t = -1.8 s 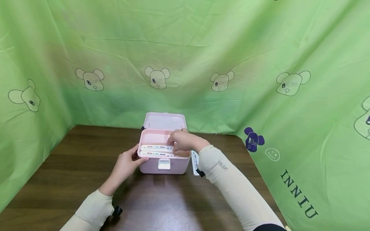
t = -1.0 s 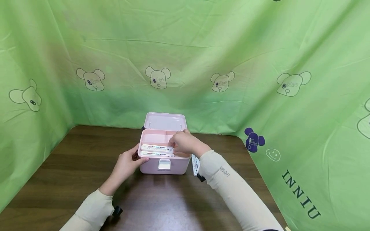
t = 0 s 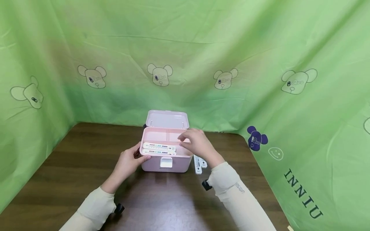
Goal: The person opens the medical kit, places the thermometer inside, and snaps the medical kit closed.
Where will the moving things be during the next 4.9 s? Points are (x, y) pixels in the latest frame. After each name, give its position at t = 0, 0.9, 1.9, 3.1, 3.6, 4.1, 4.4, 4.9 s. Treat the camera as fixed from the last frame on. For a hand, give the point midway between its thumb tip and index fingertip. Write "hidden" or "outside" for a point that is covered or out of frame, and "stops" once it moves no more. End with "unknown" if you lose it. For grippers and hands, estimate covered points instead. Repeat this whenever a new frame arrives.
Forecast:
thermometer in white case: (203, 161) (203, 161) (203, 155) (204, 154) (210, 155) (213, 151) (213, 149) (207, 146)
right hand: (189, 142) (219, 153) (215, 165) (216, 165) (224, 164) (229, 161) (230, 160) (226, 156)

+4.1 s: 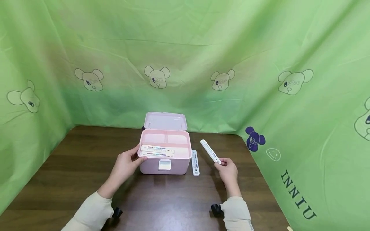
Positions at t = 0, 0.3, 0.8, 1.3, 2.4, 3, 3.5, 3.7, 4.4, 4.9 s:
thermometer in white case: (210, 152) (211, 150) (205, 148) (197, 147) (185, 151) (178, 151) (174, 150) (171, 150) (164, 151) (160, 151)
right hand: (227, 162) (228, 161) (224, 157) (218, 152) (208, 147) (201, 149) (196, 149) (194, 149) (189, 149) (185, 150)

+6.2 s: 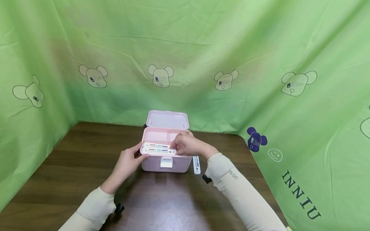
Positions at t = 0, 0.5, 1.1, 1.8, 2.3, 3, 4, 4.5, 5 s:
thermometer in white case: (196, 162) (196, 162) (196, 162) (196, 162) (196, 162) (196, 161) (198, 159) (205, 154) (210, 143)
right hand: (184, 152) (185, 151) (198, 146) (210, 155) (209, 160) (206, 169) (213, 169) (222, 163) (229, 150)

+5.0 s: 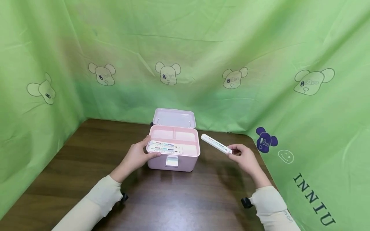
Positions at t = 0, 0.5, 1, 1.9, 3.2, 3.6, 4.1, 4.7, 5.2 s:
thermometer in white case: (217, 144) (209, 141) (198, 140) (184, 142) (173, 144) (169, 144) (166, 144) stops
left hand: (165, 144) (166, 145) (165, 145) (166, 147) (166, 147) (167, 147) (166, 147) (166, 147) (160, 136)
right hand: (237, 151) (231, 143) (220, 139) (207, 141) (196, 145) (193, 147) (191, 147) (190, 146) (193, 141)

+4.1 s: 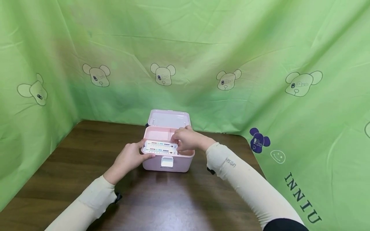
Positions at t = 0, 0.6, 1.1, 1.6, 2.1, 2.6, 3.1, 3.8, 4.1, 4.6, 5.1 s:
left hand: (161, 148) (161, 148) (155, 136) (154, 125) (158, 124) (158, 126) (158, 125) (158, 124) (157, 123) (156, 123) (153, 122)
right hand: (185, 147) (185, 147) (187, 142) (200, 128) (201, 129) (200, 130) (200, 129) (201, 128) (201, 127) (203, 125) (207, 124)

